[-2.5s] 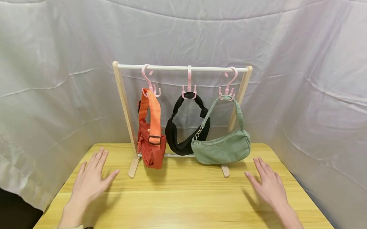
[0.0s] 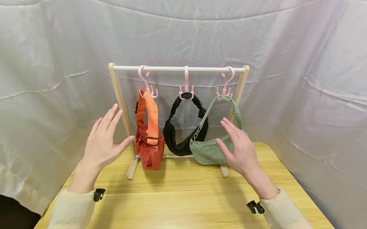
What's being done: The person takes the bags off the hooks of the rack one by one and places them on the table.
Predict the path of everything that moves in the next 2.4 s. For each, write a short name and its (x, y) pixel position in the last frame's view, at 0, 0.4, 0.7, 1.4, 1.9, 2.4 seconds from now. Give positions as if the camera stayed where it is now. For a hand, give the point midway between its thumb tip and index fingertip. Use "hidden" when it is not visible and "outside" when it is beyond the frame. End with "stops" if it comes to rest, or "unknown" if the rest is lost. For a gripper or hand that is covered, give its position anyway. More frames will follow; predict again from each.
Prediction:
left hand: (128, 123) (130, 116) (130, 110) (131, 99) (134, 90) (136, 82)
right hand: (220, 131) (215, 124) (210, 118) (192, 111) (182, 109) (174, 110)

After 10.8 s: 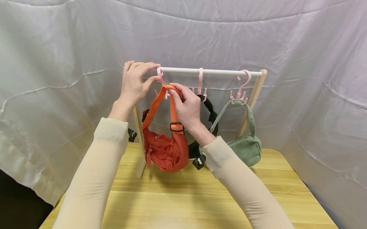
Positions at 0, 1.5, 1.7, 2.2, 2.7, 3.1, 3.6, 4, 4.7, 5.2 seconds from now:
red-orange waist bag with orange strap: (166, 148) (170, 161) (170, 162) (170, 165) (171, 168) (172, 170) (174, 171) (175, 172) stops
left hand: (161, 72) (152, 86) (150, 95) (149, 120) (151, 136) (154, 143) (156, 148) (157, 151) (158, 152) (156, 149)
right hand: (171, 87) (178, 104) (179, 106) (180, 110) (179, 114) (181, 117) (186, 119) (193, 122) (200, 127) (204, 130)

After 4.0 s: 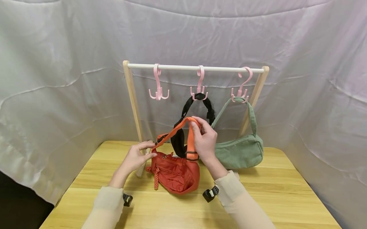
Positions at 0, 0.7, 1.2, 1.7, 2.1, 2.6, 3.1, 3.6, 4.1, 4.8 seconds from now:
red-orange waist bag with orange strap: (175, 172) (177, 173) (177, 172) (178, 170) (177, 169) (173, 167) (167, 164) (166, 164) (164, 165) (167, 170)
left hand: (157, 150) (158, 151) (156, 148) (153, 145) (151, 142) (149, 140) (147, 139) (142, 137) (139, 136) (135, 141)
right hand: (193, 120) (200, 125) (205, 129) (206, 132) (206, 136) (201, 144) (200, 154) (195, 162) (194, 165) (202, 164)

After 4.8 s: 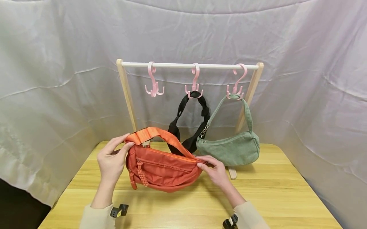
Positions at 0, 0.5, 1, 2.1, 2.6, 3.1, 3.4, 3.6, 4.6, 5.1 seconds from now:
red-orange waist bag with orange strap: (163, 167) (161, 172) (155, 180) (134, 188) (121, 190) (109, 195) (107, 195) stops
left hand: (131, 139) (127, 145) (120, 154) (100, 161) (91, 163) (82, 166) (79, 169) (78, 170) (80, 170) (88, 169)
right hand: (198, 161) (198, 162) (191, 167) (166, 174) (156, 178) (144, 182) (143, 183) (143, 184) (144, 180) (148, 178)

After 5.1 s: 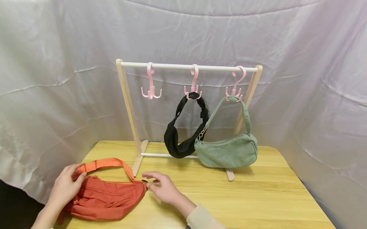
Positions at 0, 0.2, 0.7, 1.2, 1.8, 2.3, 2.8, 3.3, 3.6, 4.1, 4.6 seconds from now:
left hand: (86, 168) (92, 166) (106, 160) (122, 158) (141, 153) (151, 147) (161, 135) (169, 123) (172, 117) (175, 103) (177, 91)
right hand: (146, 178) (150, 176) (162, 172) (175, 170) (188, 165) (199, 158) (210, 150) (215, 141) (216, 135) (215, 122) (211, 113)

